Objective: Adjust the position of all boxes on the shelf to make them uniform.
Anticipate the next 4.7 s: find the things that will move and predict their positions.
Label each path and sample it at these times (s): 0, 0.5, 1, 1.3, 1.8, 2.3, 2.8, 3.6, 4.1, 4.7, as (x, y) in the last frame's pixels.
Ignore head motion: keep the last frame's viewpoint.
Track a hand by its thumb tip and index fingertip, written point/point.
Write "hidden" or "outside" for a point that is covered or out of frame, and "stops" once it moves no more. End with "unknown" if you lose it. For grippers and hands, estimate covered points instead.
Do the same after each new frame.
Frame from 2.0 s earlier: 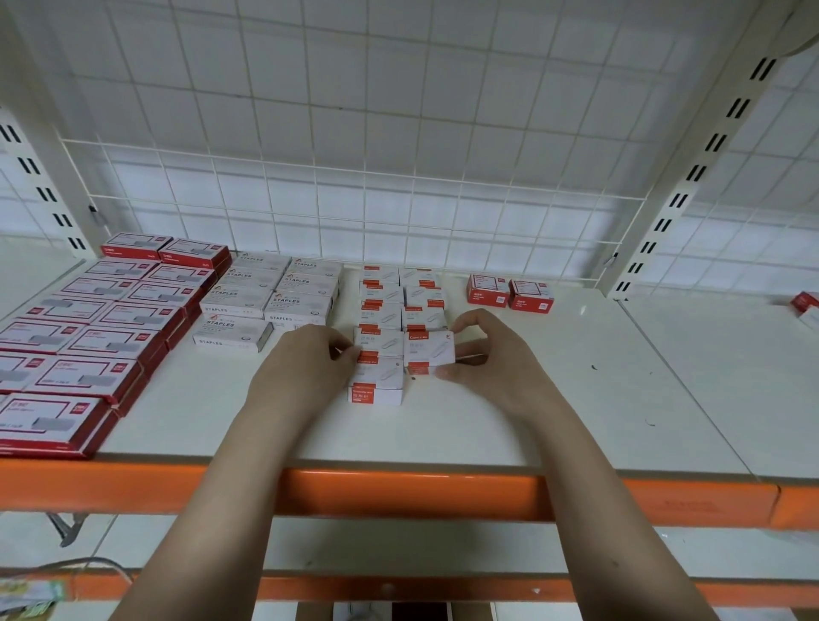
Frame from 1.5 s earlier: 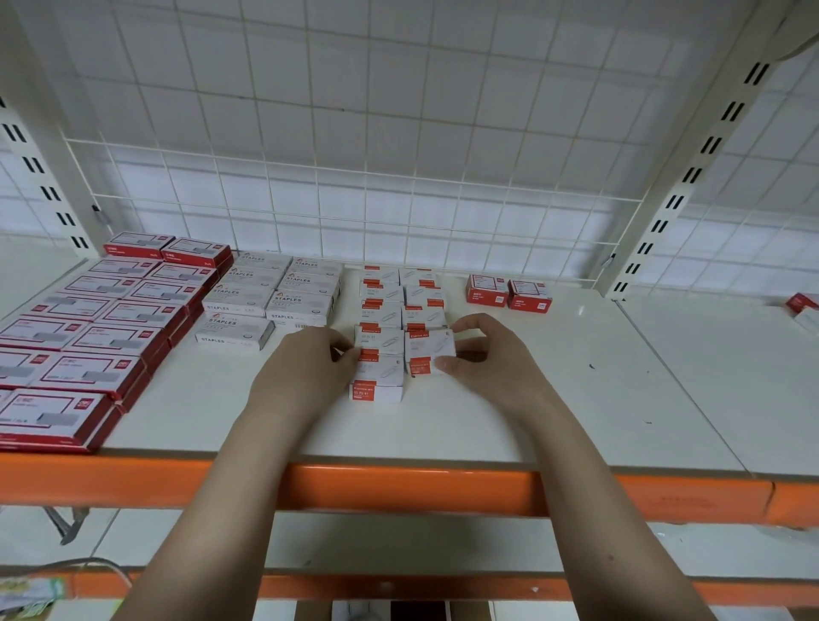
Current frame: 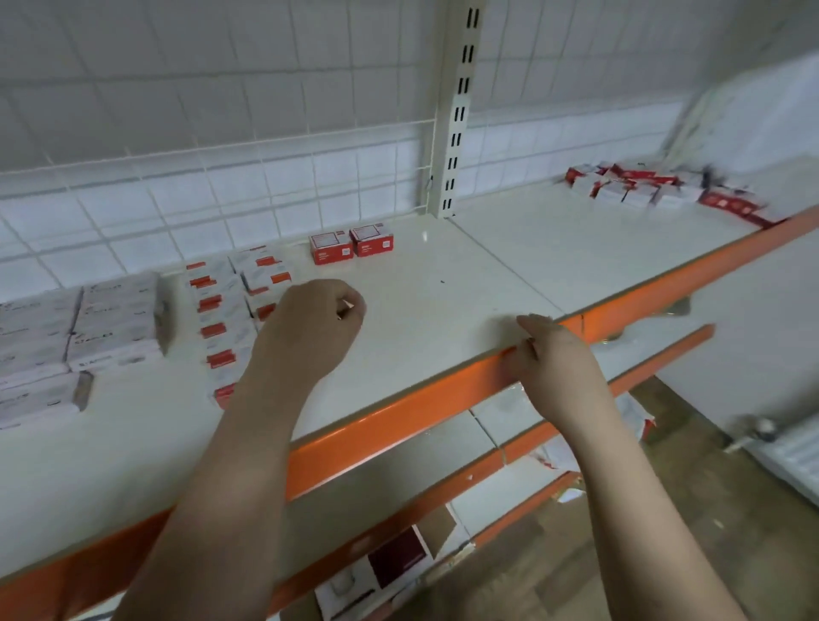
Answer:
small white and orange paper clip box: hidden (666, 198) (666, 198) (666, 198) (664, 202) (701, 194) (720, 189) (653, 242) (510, 310) (316, 354)
flat red and white staple box: hidden (634, 172) (634, 172) (634, 172) (634, 172) (634, 170) (635, 170) (612, 285) (474, 417) (171, 447)
left hand: (357, 297)/(363, 294) (606, 264)/(601, 267) (664, 199)/(656, 204) (653, 158)/(646, 162) (635, 162)/(624, 165) (637, 167)/(626, 151) (637, 175)/(627, 164) (622, 301)/(597, 276) (483, 440)/(436, 413) (141, 502)/(122, 437)
right hand: (532, 343)/(519, 325) (748, 294)/(724, 270) (765, 234)/(751, 214) (723, 195)/(703, 176) (678, 198)/(652, 187) (712, 199)/(701, 180) (729, 198)/(733, 172) (680, 252)/(664, 229) (535, 327)/(512, 296) (331, 366)/(311, 332)

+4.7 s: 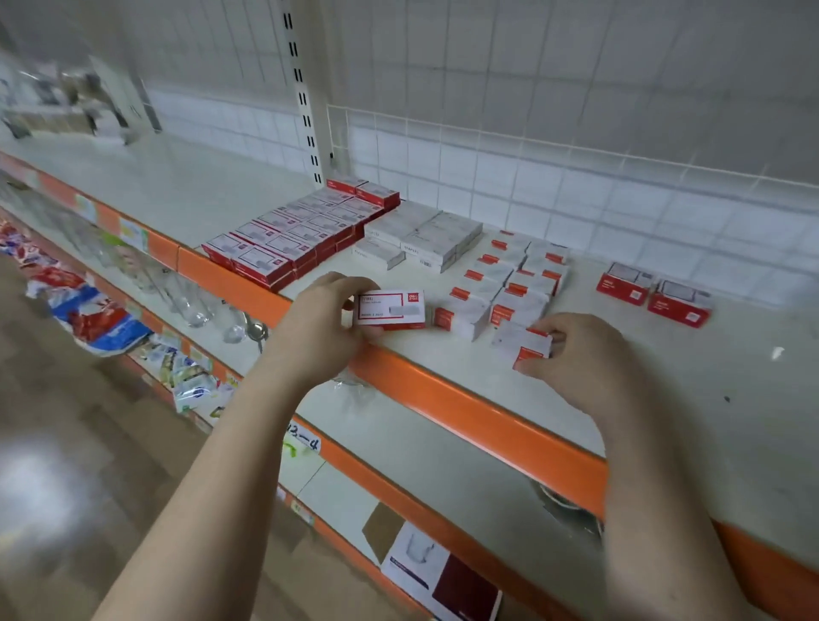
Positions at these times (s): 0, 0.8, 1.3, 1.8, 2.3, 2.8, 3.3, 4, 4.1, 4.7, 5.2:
small white and orange paper clip box: (522, 347) (496, 331) (507, 334) stops
flat red and white staple box: (390, 310) (359, 237) (301, 207) (329, 187) stops
left hand: (359, 322)/(380, 285) (348, 243)/(364, 214) (290, 219)/(307, 189) (320, 192)/(334, 174) (318, 193)/(329, 177) (355, 187)/(377, 193) (511, 290)/(545, 298) outside outside outside outside
right hand: (518, 359)/(530, 325) (475, 280)/(502, 268) (360, 265)/(381, 258) (348, 258)/(368, 251) (345, 261)/(366, 257) (383, 288)/(415, 286) (592, 492)/(649, 482) unknown

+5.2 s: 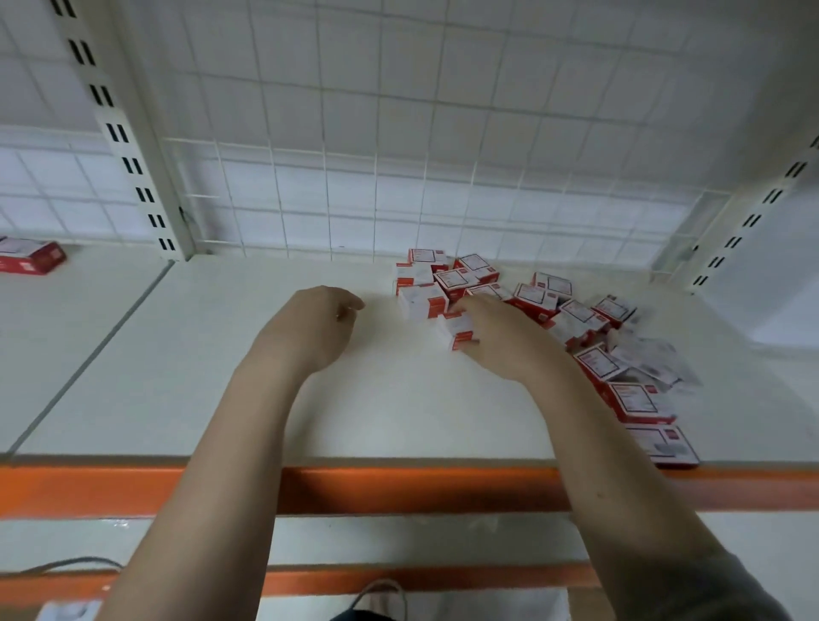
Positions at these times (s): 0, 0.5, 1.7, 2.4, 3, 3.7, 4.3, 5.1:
small white and orange paper clip box: (458, 330) (522, 357) (421, 369) outside outside outside outside outside
small white and orange paper clip box: (424, 302) (428, 302) (309, 345) outside outside outside outside outside
left hand: (344, 300)/(361, 297) (434, 314)/(410, 281) (296, 366)/(288, 329) outside outside outside outside outside
right hand: (456, 339)/(451, 307) (501, 370)/(506, 341) (407, 391)/(412, 361) outside outside outside outside outside

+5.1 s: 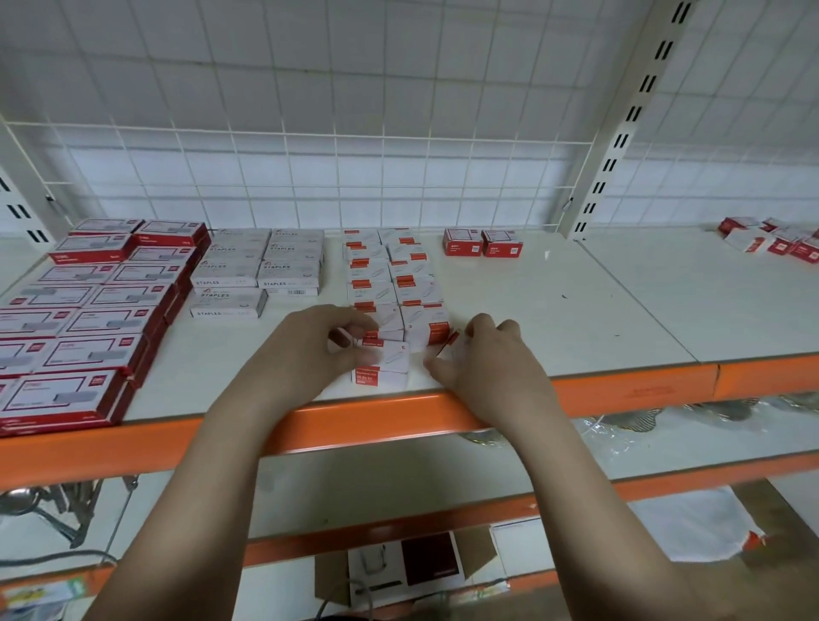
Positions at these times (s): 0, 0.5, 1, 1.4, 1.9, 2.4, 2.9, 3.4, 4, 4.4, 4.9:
small white and orange paper clip box: (452, 348) (459, 361) (437, 351) stops
small white and orange paper clip box: (749, 240) (749, 240) (749, 240) (749, 240) (749, 240) (749, 240) (749, 240) (749, 240) (750, 240) (744, 247) (766, 266)
small red box with white label: (814, 249) (814, 249) (814, 249) (814, 249) (814, 249) (814, 249) (814, 249) (814, 249) (814, 254) outside outside
left hand: (381, 351)/(382, 324) (386, 371)/(381, 324) (392, 361)/(373, 325) (368, 312)/(370, 312) (471, 306)/(475, 305) (786, 345)/(792, 348) outside outside (772, 240)/(746, 216) (763, 251)/(739, 233) (781, 278)/(764, 250)
right hand: (427, 353)/(464, 328) (468, 376)/(453, 321) (450, 360)/(459, 326) (470, 341)/(473, 339) (609, 378)/(610, 346) outside outside outside outside/(810, 250) outside outside

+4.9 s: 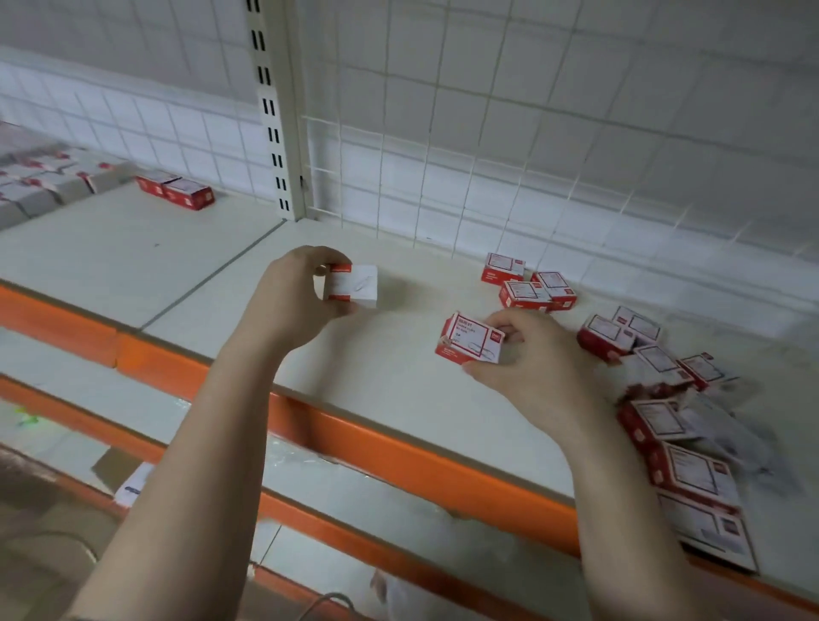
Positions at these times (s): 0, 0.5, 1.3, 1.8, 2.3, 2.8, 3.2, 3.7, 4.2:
small white and orange paper clip box: (352, 284) (61, 255) (3, 163) (29, 128) (68, 144) (62, 138) (44, 133) stops
small red box with white label: (470, 341) (188, 301) (112, 185) (78, 178) (69, 185) (75, 179) (96, 171) (88, 172) (66, 164)
left hand: (352, 303)/(347, 262) (52, 274)/(56, 228) outside/(5, 141) (27, 140)/(37, 110) (65, 148)/(84, 130) (62, 143)/(84, 119) (57, 158)/(89, 151) (47, 160)/(80, 157) (48, 173)/(89, 174)
right hand: (463, 362)/(474, 328) (189, 320)/(212, 290) (115, 199)/(149, 176) (94, 196)/(115, 182) (90, 202)/(120, 190) (104, 197)/(133, 191) (120, 189)/(153, 178) (125, 191)/(147, 179) (111, 259)/(152, 261)

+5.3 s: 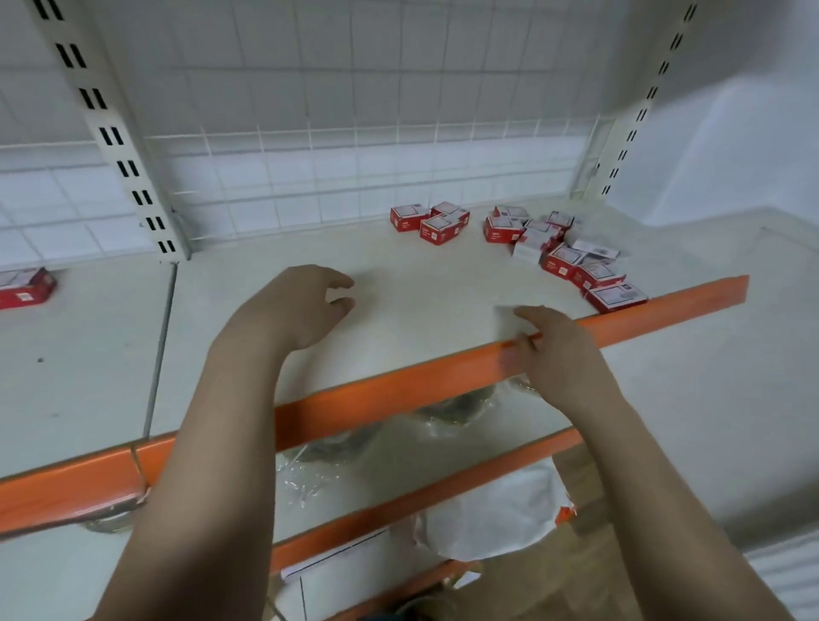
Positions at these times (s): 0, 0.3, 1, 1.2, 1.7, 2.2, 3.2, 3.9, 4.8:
small red box with white label: (439, 228) (439, 228) (443, 235) (461, 245) (530, 255) (547, 255) (260, 366) (8, 330) outside
small red box with white label: (409, 218) (409, 218) (409, 218) (409, 218) (413, 216) (401, 231) outside outside outside
left hand: (355, 291)/(355, 273) (393, 243)/(391, 229) (389, 242)/(379, 230) (403, 237)/(393, 225) (426, 224)/(399, 204) (408, 239)/(386, 221) outside outside outside
right hand: (521, 330)/(512, 299) (500, 264)/(492, 238) (451, 236)/(431, 219) (464, 253)/(448, 231) (525, 269)/(520, 240) (543, 271)/(533, 243) (258, 393)/(246, 344) outside/(2, 302) outside/(4, 285)

